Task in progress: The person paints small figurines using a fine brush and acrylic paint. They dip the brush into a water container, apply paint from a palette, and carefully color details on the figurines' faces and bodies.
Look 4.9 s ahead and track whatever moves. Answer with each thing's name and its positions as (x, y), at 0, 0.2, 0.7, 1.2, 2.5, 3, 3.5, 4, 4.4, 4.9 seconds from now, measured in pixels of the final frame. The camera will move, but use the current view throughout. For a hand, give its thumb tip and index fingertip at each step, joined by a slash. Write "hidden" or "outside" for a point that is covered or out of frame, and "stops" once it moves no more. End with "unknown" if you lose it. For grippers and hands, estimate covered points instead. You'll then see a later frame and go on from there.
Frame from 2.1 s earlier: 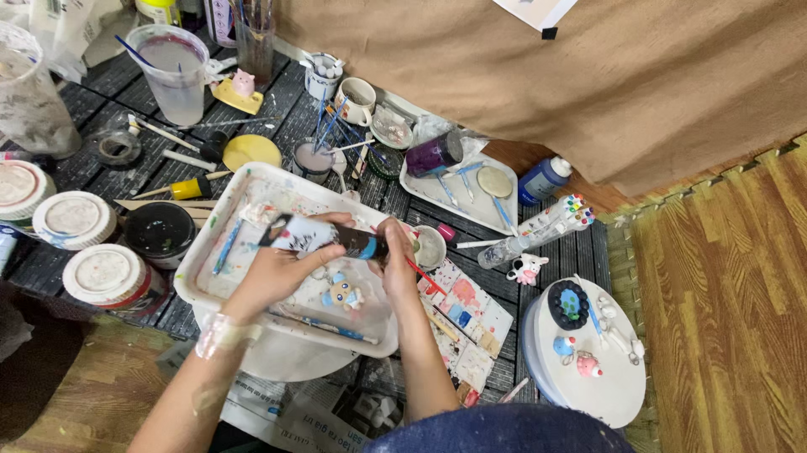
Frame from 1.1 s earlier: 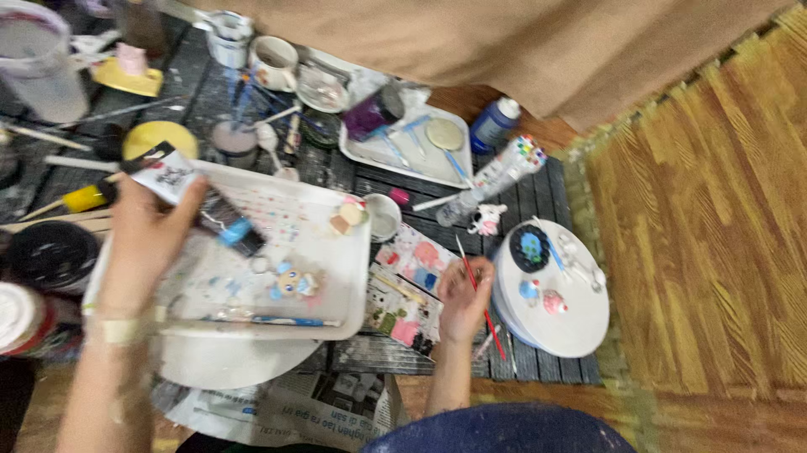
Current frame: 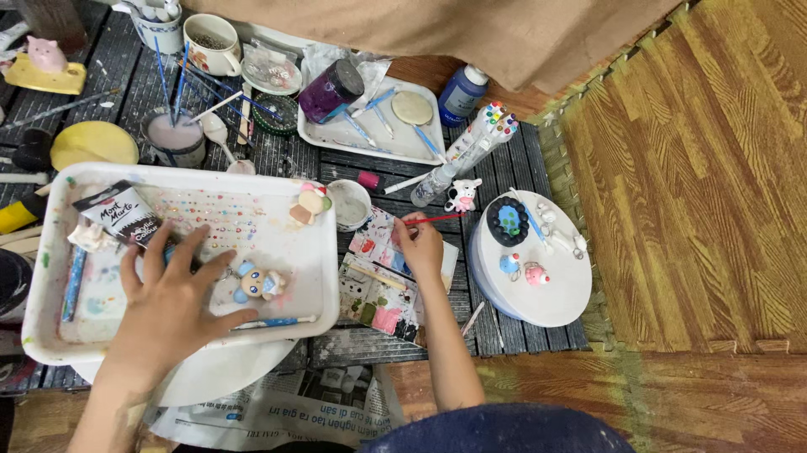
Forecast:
fine red paintbrush: (426, 220) (426, 220) (441, 227) (383, 305) (376, 246) (374, 240) stops
left hand: (253, 315)/(231, 259) (249, 308)/(237, 265) (237, 311)/(233, 281) (256, 324)/(259, 267) (269, 305)/(261, 261) (272, 302)/(260, 254) stops
right hand: (397, 220)/(403, 226) (395, 221)/(401, 224) (406, 218)/(409, 217) (335, 286)/(340, 284) (322, 263)/(322, 268) (323, 257)/(314, 265) stops

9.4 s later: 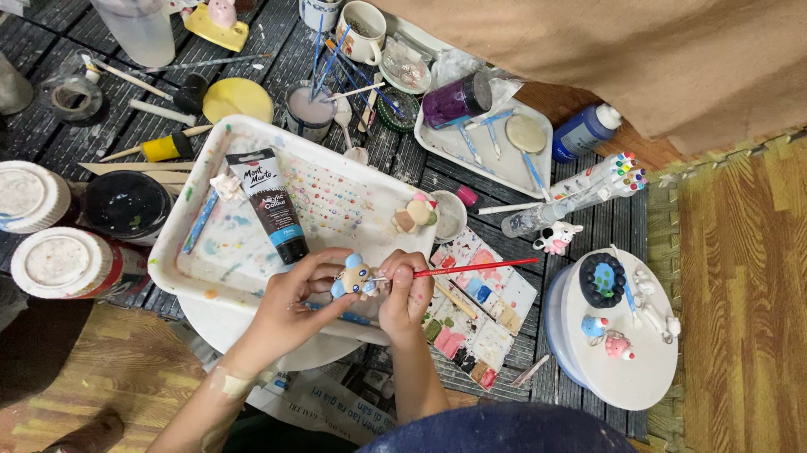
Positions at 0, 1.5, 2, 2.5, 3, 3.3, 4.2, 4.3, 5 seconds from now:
fine red paintbrush: (455, 269) (457, 296) (452, 294) (448, 292) stops
left hand: (352, 301)/(351, 256) (347, 291)/(331, 247) (331, 291)/(333, 262) (334, 295)/(326, 271) stops
right hand: (404, 267)/(393, 273) (396, 279)/(399, 278) (396, 278)/(393, 278) (392, 278)/(389, 278) stops

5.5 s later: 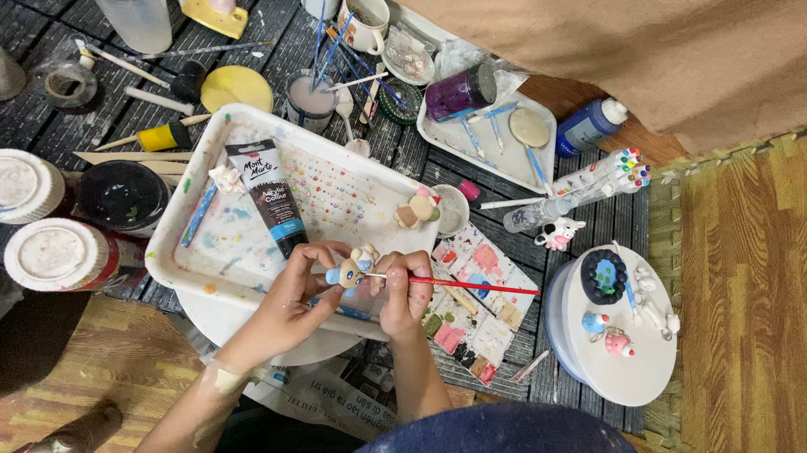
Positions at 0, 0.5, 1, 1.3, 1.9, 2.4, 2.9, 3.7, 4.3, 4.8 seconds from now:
fine red paintbrush: (451, 283) (454, 286) (454, 285) (452, 284) (464, 292) (410, 314) (413, 304) (420, 298) (420, 297) (456, 333)
beige figurine keychain with blue ears: (352, 269) (353, 269) (354, 270) (353, 269) (348, 262) (349, 259) (364, 248) (368, 251) (360, 272) (362, 274)
left hand: (336, 291)/(331, 266) (336, 291)/(332, 266) (338, 290)/(332, 267) (339, 290)/(333, 267) (332, 280)/(333, 250) (335, 262)/(348, 232) (360, 229)/(357, 226) (363, 231)/(366, 226) (375, 302)/(358, 246) (373, 311)/(351, 248)
right hand: (399, 270)/(393, 273) (398, 271)/(392, 272) (396, 269)/(393, 273) (395, 269)/(393, 274) (429, 265)/(422, 264) (390, 252)/(391, 248) (385, 250)/(390, 245) (392, 245)/(397, 242) (394, 252)/(392, 242) (423, 298)/(418, 289)

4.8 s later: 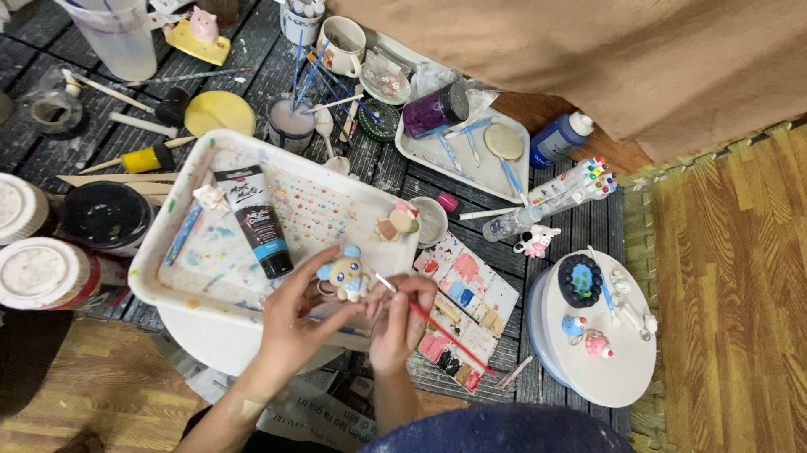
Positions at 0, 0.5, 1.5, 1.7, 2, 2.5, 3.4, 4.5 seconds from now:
black acrylic paint tube with blue band: (255, 218) (255, 218) (255, 218) (255, 218) (255, 218) (255, 218) (255, 218) (240, 210)
beige figurine keychain with blue ears: (344, 273) (353, 268) (353, 270) (354, 270) (353, 269) (353, 269) (353, 269) (346, 291)
left hand: (356, 308)/(333, 249) (358, 302)/(343, 253) (357, 304)/(343, 258) (357, 303)/(343, 257) (357, 302)/(343, 257) (357, 302)/(344, 257) (358, 302)/(343, 256) (264, 275)/(285, 241)
right hand: (403, 293)/(399, 285) (404, 307)/(396, 299) (398, 303)/(390, 297) (398, 301)/(390, 296) (398, 300)/(390, 296) (398, 300)/(389, 298) (399, 301)/(389, 299) (429, 254)/(419, 240)

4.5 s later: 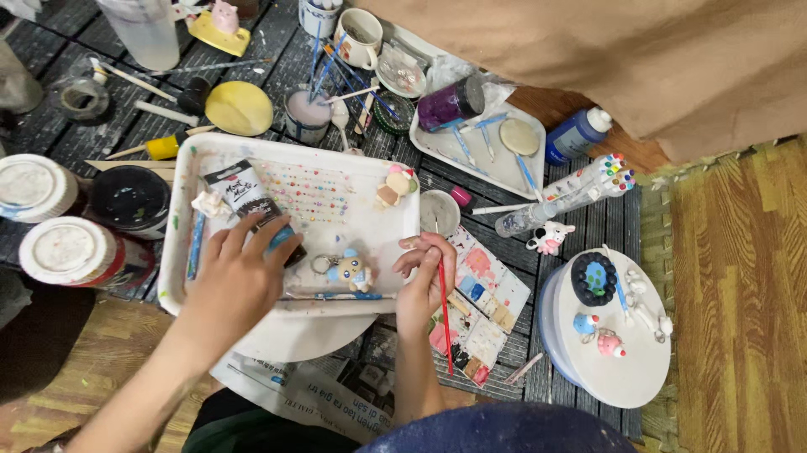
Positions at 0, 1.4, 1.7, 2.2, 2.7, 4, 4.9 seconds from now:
black acrylic paint tube with blue band: (250, 205) (508, 326) (519, 349) (531, 352) (529, 339) (495, 322) (491, 323)
fine red paintbrush: (445, 312) hidden (570, 397) (595, 411) (592, 398) (514, 365) (513, 364)
black paint tube cap: (293, 254) hidden hidden (472, 347) (465, 342) (393, 339) (397, 342)
left hand: (272, 269)/(293, 236) (458, 343)/(460, 315) (485, 385)/(487, 362) (486, 366)/(482, 343) (488, 360)/(475, 343) (405, 351)/(411, 332) (409, 352)/(415, 332)
right hand: (435, 251)/(425, 237) (516, 332)/(533, 326) (520, 340)/(519, 324) (559, 347)/(543, 318) (523, 334)/(532, 322) (481, 320)/(508, 317) (479, 319)/(506, 319)

